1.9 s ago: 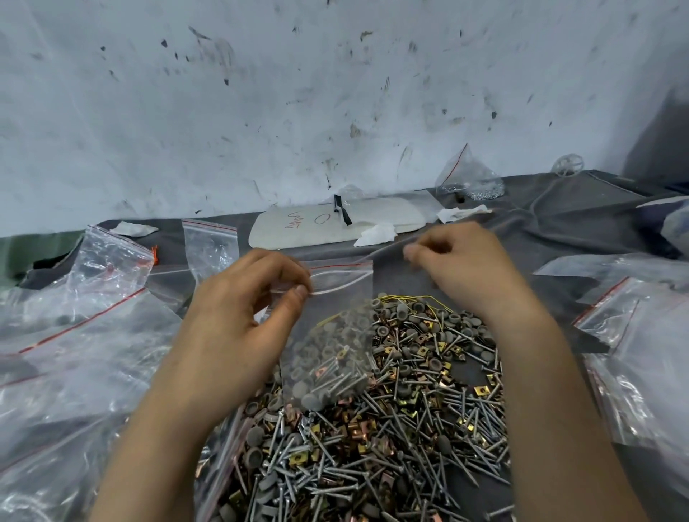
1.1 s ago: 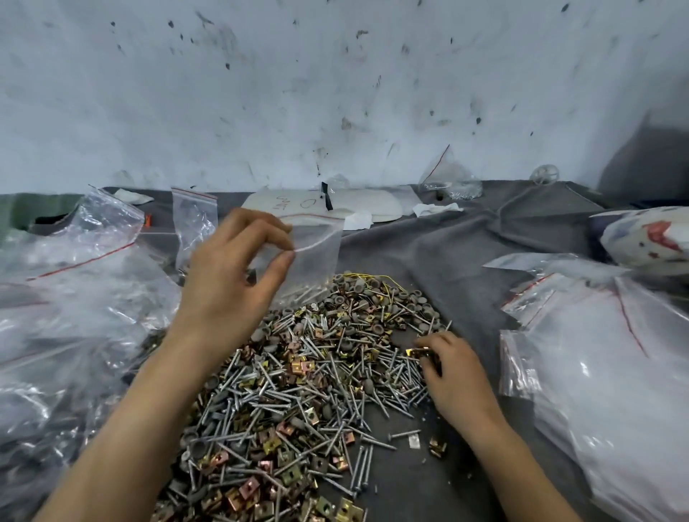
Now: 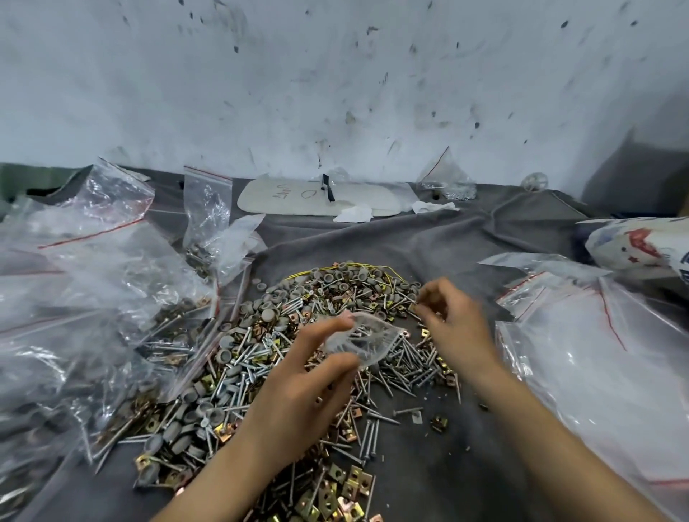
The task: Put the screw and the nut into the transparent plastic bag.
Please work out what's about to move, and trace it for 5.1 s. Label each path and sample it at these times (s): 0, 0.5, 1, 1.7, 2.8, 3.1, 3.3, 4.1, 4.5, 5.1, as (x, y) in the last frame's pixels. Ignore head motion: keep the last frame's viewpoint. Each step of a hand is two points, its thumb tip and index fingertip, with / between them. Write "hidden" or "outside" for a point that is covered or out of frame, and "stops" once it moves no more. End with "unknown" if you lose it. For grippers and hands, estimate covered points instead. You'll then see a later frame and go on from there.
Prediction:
clear zip bag with screws, caps and nuts: (364, 340) (359, 339) (362, 340) (357, 337) (349, 326) (349, 326) (358, 334) stops
left hand: (358, 368)/(358, 356) (354, 365)/(359, 353) (350, 361)/(354, 355) (355, 364)/(358, 355) (328, 345)/(330, 338) (329, 346)/(331, 340) (345, 356)/(347, 352) (342, 354)/(345, 349) stops
right hand: (414, 307)/(414, 301) (398, 348)/(389, 342) (325, 484)/(330, 467) (363, 362)/(362, 348) (349, 466)/(349, 454) (358, 463)/(357, 458) (380, 380)/(383, 380) (431, 422)/(424, 412) (377, 407)/(371, 402) (350, 407)/(354, 387)

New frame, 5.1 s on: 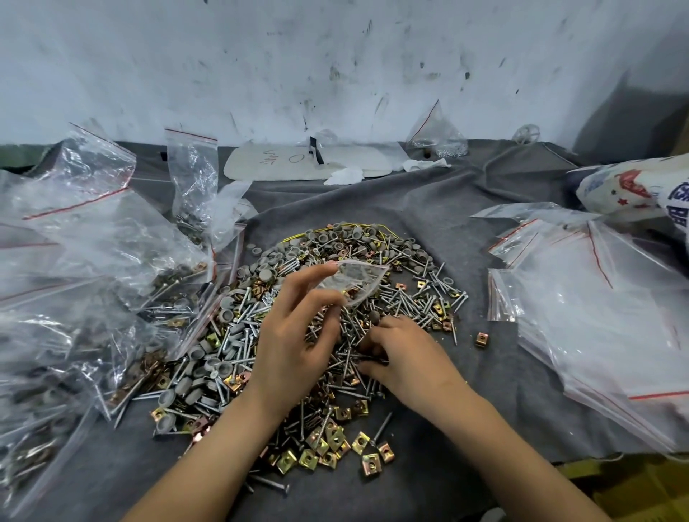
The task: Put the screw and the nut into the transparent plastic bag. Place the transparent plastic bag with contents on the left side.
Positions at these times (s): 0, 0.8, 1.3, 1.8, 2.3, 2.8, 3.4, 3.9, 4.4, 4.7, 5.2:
left hand: (338, 302)/(341, 296) (336, 300)/(339, 295) (335, 301)/(338, 295) (346, 309)/(350, 303) (349, 309)/(351, 305) (348, 310)/(351, 304) (333, 299)/(338, 291) (334, 299)/(337, 292) (334, 299)/(338, 293) (333, 300)/(338, 294) (346, 310)/(351, 294)
right hand: (352, 355)/(354, 337) (351, 356)/(353, 336) (364, 355)/(369, 345) (383, 275)/(384, 260) (373, 284)/(372, 269) (377, 284)/(370, 270) (345, 342)/(341, 333) (342, 333)/(348, 328) (386, 288)/(386, 286) (334, 371)/(343, 353) (364, 297)/(364, 294)

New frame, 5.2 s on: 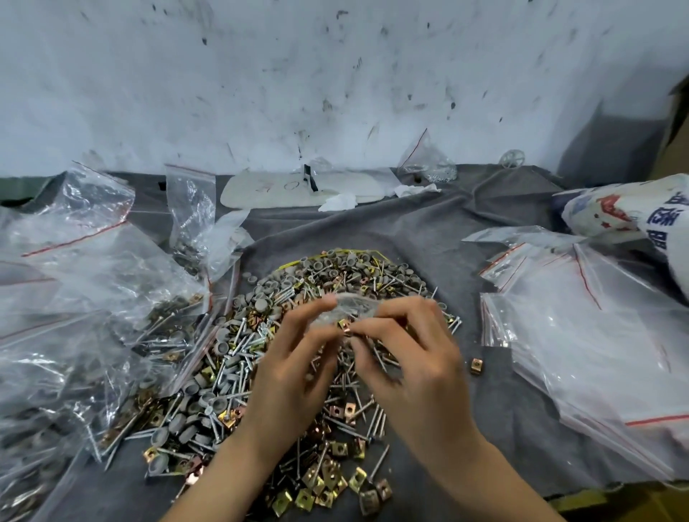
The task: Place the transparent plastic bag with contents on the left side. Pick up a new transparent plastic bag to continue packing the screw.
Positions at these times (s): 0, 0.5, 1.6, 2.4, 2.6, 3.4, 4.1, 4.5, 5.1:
clear zip bag with screws, caps and nuts: (347, 317) (374, 299) (396, 353) (409, 363) (415, 362) (306, 282) (160, 290) stops
clear zip bag with red seal: hidden hidden hidden hidden hidden hidden (531, 265) (543, 222) (333, 264)
left hand: (341, 340)/(345, 323) (353, 259)/(372, 250) (410, 318)/(427, 259) (424, 328)/(406, 338) (428, 319)/(400, 338) (273, 205)/(282, 231) (325, 303)/(317, 316) (360, 297)/(360, 283) (324, 298)/(335, 308)
right hand: (358, 327)/(358, 324) (410, 262)/(402, 241) (404, 316)/(410, 311) (416, 328)/(476, 342) (417, 323)/(486, 332) (441, 307)/(453, 305) (519, 297)/(505, 296) (563, 198)/(565, 183) (335, 302)/(332, 283)

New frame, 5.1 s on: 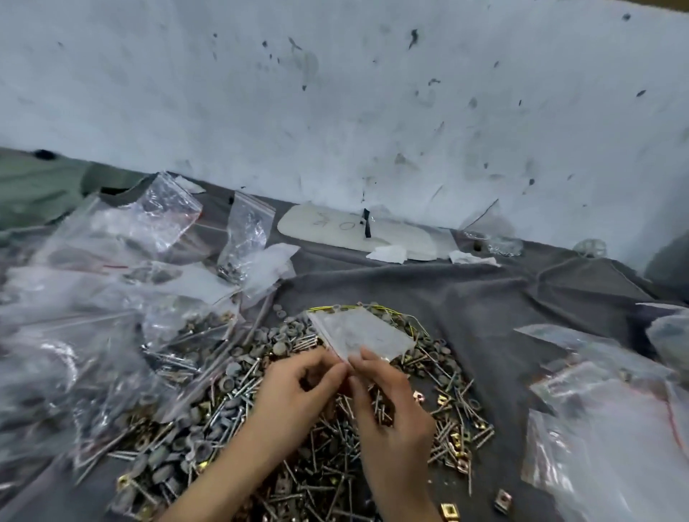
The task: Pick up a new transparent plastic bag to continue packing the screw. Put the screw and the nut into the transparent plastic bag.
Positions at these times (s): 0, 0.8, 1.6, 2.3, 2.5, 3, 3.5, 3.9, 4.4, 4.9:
clear zip bag with red seal: (361, 334) (348, 345) (405, 410) (354, 480) (358, 482) (367, 486) (361, 472) (360, 465) (368, 498) (360, 458)
left hand: (342, 366)/(350, 384) (359, 407)/(347, 416) (397, 417)/(381, 452) (342, 398)/(339, 417) (355, 417)/(354, 427) (355, 407)/(357, 425) (344, 396)/(371, 412) (340, 393)/(348, 405) (359, 409)/(365, 422) (337, 390)/(339, 402)
right hand: (352, 378)/(354, 355) (364, 387)/(384, 364) (414, 389)/(388, 360) (451, 407)/(436, 395) (448, 386)/(442, 373) (403, 371)/(405, 365) (435, 385)/(428, 380) (420, 388)/(423, 392) (394, 380)/(391, 373) (405, 399)/(409, 401)

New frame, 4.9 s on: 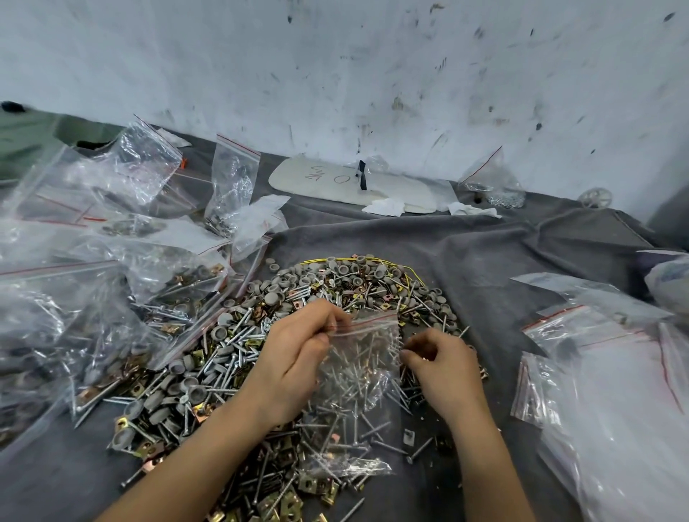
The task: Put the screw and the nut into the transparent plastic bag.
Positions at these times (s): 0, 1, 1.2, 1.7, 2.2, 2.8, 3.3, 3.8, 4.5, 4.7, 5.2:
clear zip bag with red seal: (350, 396) (359, 400) (359, 400) (369, 422) (366, 408) (361, 396) (365, 408) (363, 407) (371, 426) (371, 425) (366, 402)
left hand: (327, 333)/(329, 344) (333, 338)/(337, 350) (333, 339)/(338, 350) (351, 349)/(355, 361) (342, 341)/(350, 354) (328, 326)/(330, 343) (339, 337)/(346, 351) (338, 334)/(341, 347) (360, 354)/(361, 363) (359, 350)/(365, 356) (345, 335)/(354, 341)
right hand: (398, 345)/(402, 346) (411, 351)/(405, 346) (408, 342)/(406, 338) (384, 324)/(380, 312) (411, 330)/(402, 329) (392, 361)/(392, 357) (403, 326)/(400, 326) (381, 365)/(384, 354) (388, 338)/(392, 320) (393, 329)/(387, 310) (408, 321)/(399, 326)

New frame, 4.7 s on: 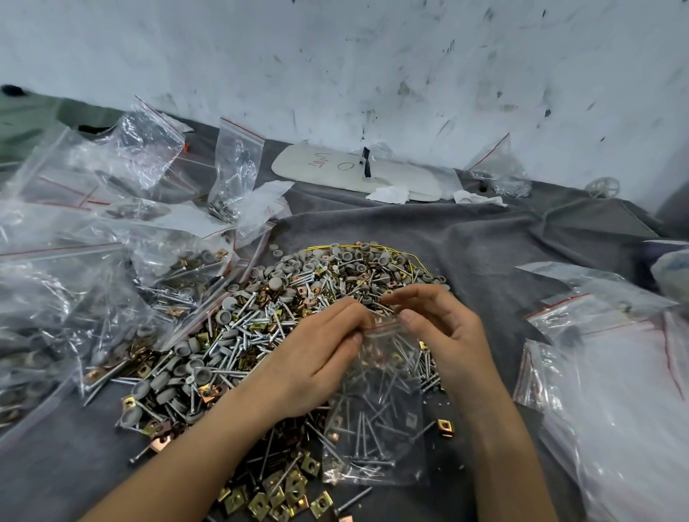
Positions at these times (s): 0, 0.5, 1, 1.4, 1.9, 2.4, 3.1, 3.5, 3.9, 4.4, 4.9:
clear zip bag with red seal: (375, 406) (370, 384) (368, 369) (369, 372) (377, 387) (368, 361) (376, 374) (380, 385) (378, 381) (376, 379) (378, 386)
square brass clip nut: hidden hidden hidden hidden hidden hidden (422, 295) (406, 303) (373, 413) (373, 422) (373, 423)
left hand: (364, 333)/(369, 339) (349, 318)/(358, 324) (337, 304)/(348, 311) (343, 310)/(352, 316) (368, 332)/(379, 334) (336, 303)/(351, 302) (354, 315)/(362, 320) (367, 336)/(375, 337) (362, 327)/(372, 329) (358, 323)/(367, 326) (363, 328)/(371, 330)
right hand: (398, 313)/(392, 294) (412, 307)/(404, 311) (410, 351)/(394, 341) (419, 307)/(419, 305) (412, 290)/(390, 288) (422, 344)/(421, 347) (421, 303)/(422, 288) (399, 310)/(398, 298) (428, 304)/(416, 297) (422, 331)/(404, 316) (425, 295)/(383, 306)

